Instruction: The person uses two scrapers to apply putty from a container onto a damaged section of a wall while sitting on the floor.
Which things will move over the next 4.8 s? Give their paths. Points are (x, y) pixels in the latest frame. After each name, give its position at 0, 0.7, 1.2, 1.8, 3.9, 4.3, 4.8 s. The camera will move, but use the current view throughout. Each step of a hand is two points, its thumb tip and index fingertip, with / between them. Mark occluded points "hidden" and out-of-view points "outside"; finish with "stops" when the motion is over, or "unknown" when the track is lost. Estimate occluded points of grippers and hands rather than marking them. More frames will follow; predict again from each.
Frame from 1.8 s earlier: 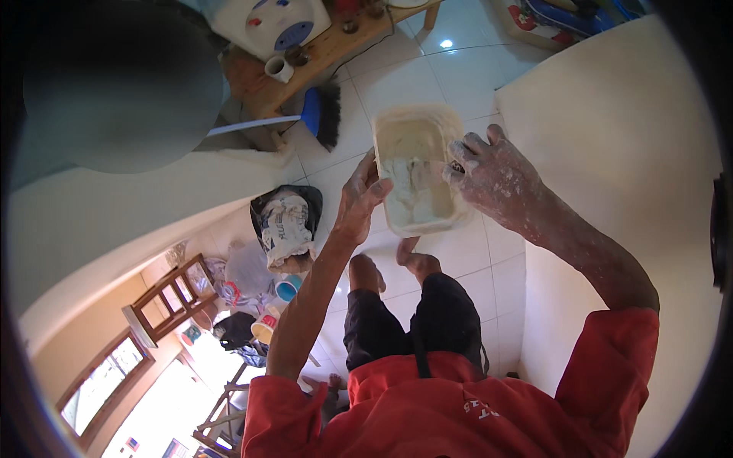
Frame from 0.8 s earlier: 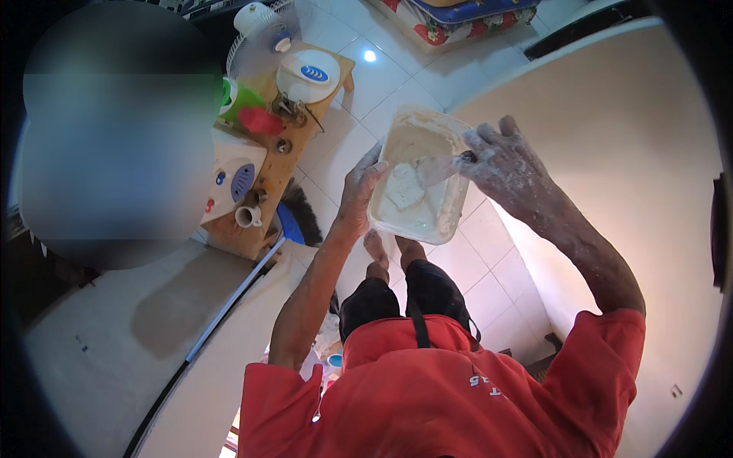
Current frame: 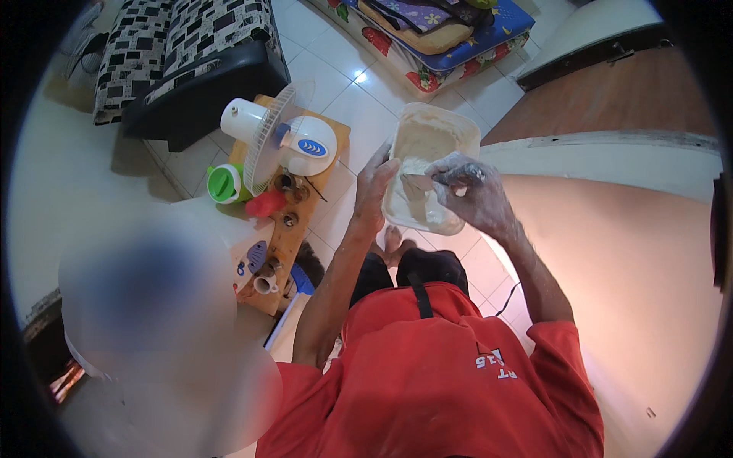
cream plastic putty container: (431, 167) (466, 75) (479, 27) (503, 3) outside outside outside
narrow scraper with black handle: (441, 180) (465, 81) (505, 13) outside outside outside outside
left hand: (392, 163)/(401, 142) (440, 58)/(445, 59) (457, 6)/(460, 16) outside outside outside outside
right hand: (437, 186)/(436, 173) (460, 84)/(459, 76) (497, 10)/(498, 13) outside outside outside outside

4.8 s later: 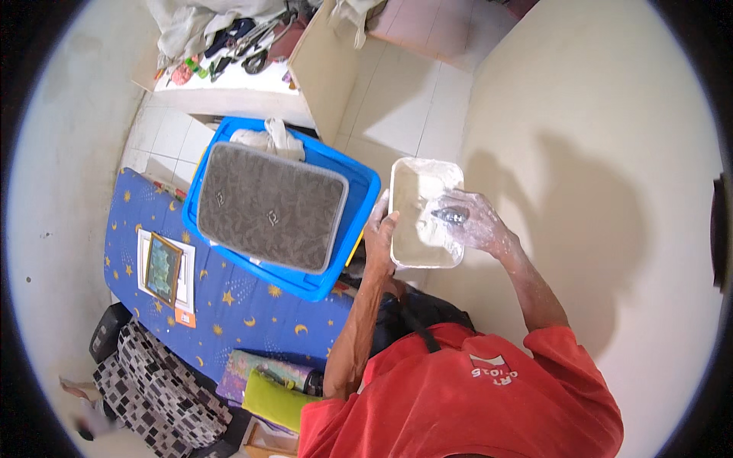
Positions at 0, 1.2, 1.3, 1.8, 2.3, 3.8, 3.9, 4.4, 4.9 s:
cream plastic putty container: (426, 213) (462, 35) (462, 25) outside outside outside outside outside outside
narrow scraper with black handle: (444, 215) (481, 23) (480, 15) outside outside outside outside outside outside
left hand: (396, 212)/(392, 193) (438, 29)/(433, 30) (441, 20)/(436, 20) outside outside outside outside outside outside
right hand: (451, 217)/(438, 204) (481, 27)/(475, 22) (479, 18)/(474, 14) outside outside outside outside outside outside

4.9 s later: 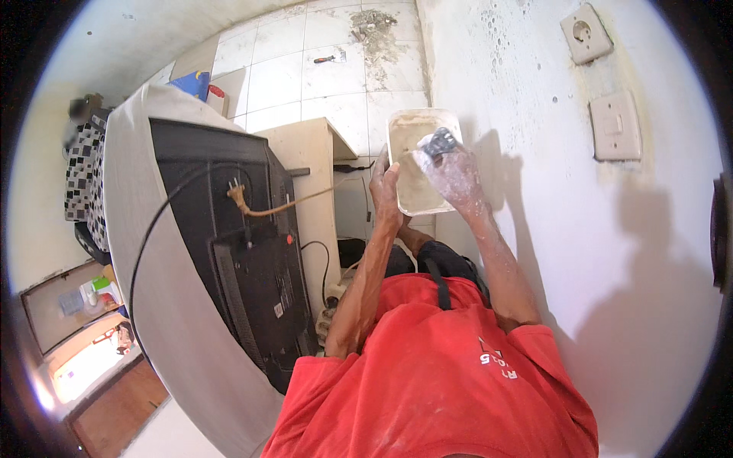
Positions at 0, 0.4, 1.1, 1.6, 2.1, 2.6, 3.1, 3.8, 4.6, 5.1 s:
cream plastic putty container: (421, 161) (427, 108) (404, 32) (393, 0) outside (356, 1) (370, 53) (382, 73) stops
narrow scraper with black handle: (433, 147) (444, 89) (417, 12) outside outside (365, 3) (371, 65) (373, 91) (370, 80) (364, 76)
wide scraper with orange and black handle: (331, 57) (331, 57) (331, 57) (331, 57) (331, 57) (331, 57) (331, 57) (333, 58) (362, 58) (367, 63)
left hand: (394, 165)/(392, 148) (399, 110)/(398, 99) (381, 31)/(380, 35) (372, 1)/(371, 6) outside (340, 4)/(341, 4) (358, 53)/(359, 52) (340, 66)/(338, 60) (357, 68)/(362, 67) (361, 72)/(362, 75)
right hand: (425, 153)/(427, 146) (438, 94)/(439, 88) (411, 12)/(413, 12) outside outside (366, 1)/(367, 4) (376, 69)/(375, 70) (364, 96)/(370, 96) (356, 82)/(366, 85) (364, 79)/(365, 79)

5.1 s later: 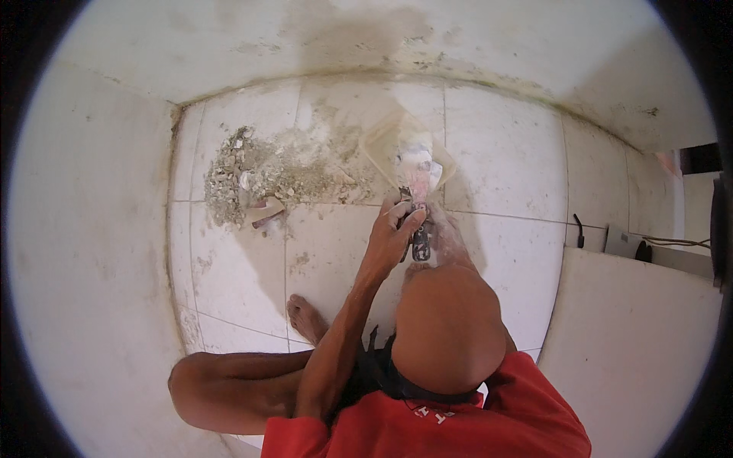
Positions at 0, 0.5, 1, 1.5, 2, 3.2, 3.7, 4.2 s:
narrow scraper with black handle: (420, 204) (389, 178) (376, 171) (359, 176) (364, 161) (366, 161) (377, 171) (372, 168)
wide scraper with orange and black handle: (410, 185) (463, 191) (439, 206) (462, 187) (450, 186) (444, 170) (439, 189) (444, 189)
left hand: (417, 212)/(415, 210) (394, 198)/(393, 191) (363, 183)/(375, 160) (343, 185)/(358, 167) (357, 167)/(362, 163) (364, 171)/(363, 161) (370, 178)/(376, 188) (353, 185)/(374, 159)
right hand: (430, 205)/(417, 205) (474, 180)/(463, 185) (448, 193)/(444, 206) (473, 185)/(462, 195) (455, 182)/(453, 192) (450, 185)/(451, 179) (443, 186)/(440, 190) (450, 188)/(441, 190)

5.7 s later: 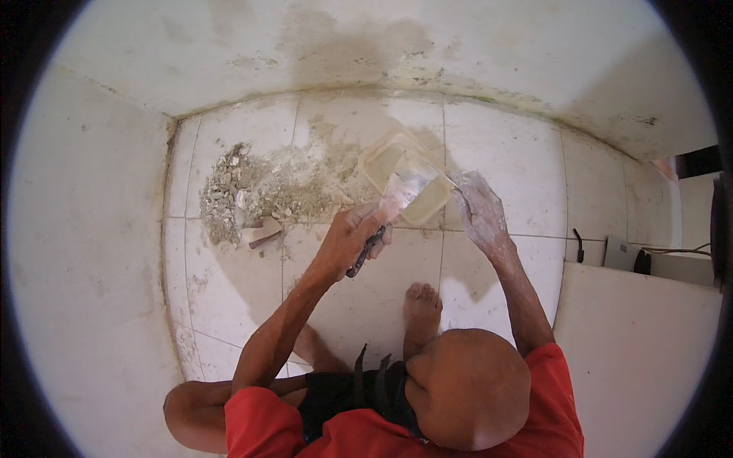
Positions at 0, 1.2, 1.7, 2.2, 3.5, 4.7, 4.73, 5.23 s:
narrow scraper with black handle: (386, 220) (344, 167) (263, 149) (335, 152) (322, 142) (320, 131) stops
wide scraper with orange and black handle: (460, 192) (473, 209) (596, 111) hidden hidden hidden hidden hidden
left hand: (386, 211)/(392, 227) (341, 154)/(356, 168) (257, 135)/(288, 134) (322, 143)/(350, 150) (309, 135)/(333, 139) (311, 122)/(331, 132) stops
right hand: (461, 196)/(452, 176) (481, 216)/(471, 212) (624, 109)/(591, 101) unknown

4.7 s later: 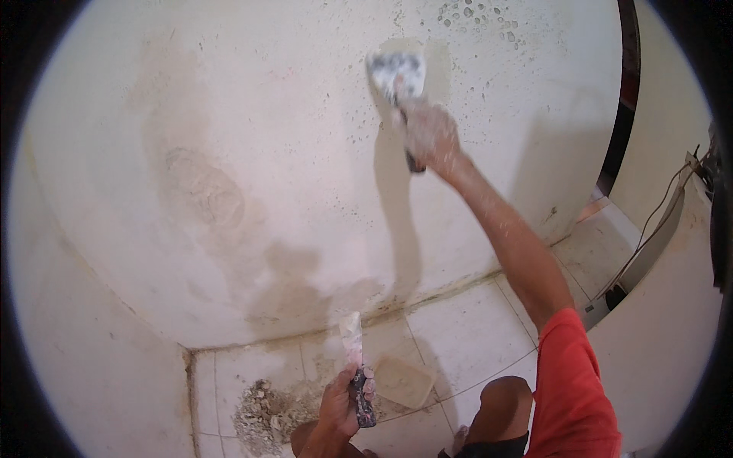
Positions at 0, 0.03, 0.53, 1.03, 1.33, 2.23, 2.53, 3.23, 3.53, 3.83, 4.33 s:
narrow scraper with black handle: (357, 369) (358, 368) (361, 368) (360, 367) (353, 368) (363, 343) (328, 336) (316, 203) (305, 214) (303, 287) (296, 357)
wide scraper with orange and black handle: (403, 105) (401, 120) (401, 132) (400, 108) (421, 150) (452, 337) (498, 253) (503, 94) (541, 65) (513, 91) (516, 121)
left hand: (352, 366)/(362, 367) (352, 366)/(362, 368) (354, 364)/(364, 368) (353, 364)/(363, 366) (351, 364)/(361, 368) (353, 362)/(364, 334) (325, 352)/(326, 335) (308, 214)/(311, 214) (299, 222)/(301, 231) (303, 294)/(307, 304) (297, 360)/(304, 370)
right hand: (400, 116)/(406, 83) (399, 134)/(403, 100) (397, 151)/(396, 117) (391, 125)/(395, 103) (415, 158)/(419, 127) (469, 331)/(457, 346) (521, 251)/(497, 254) (497, 103)/(508, 80) (533, 66)/(536, 56) (515, 91)/(513, 74) (514, 116)/(518, 99)

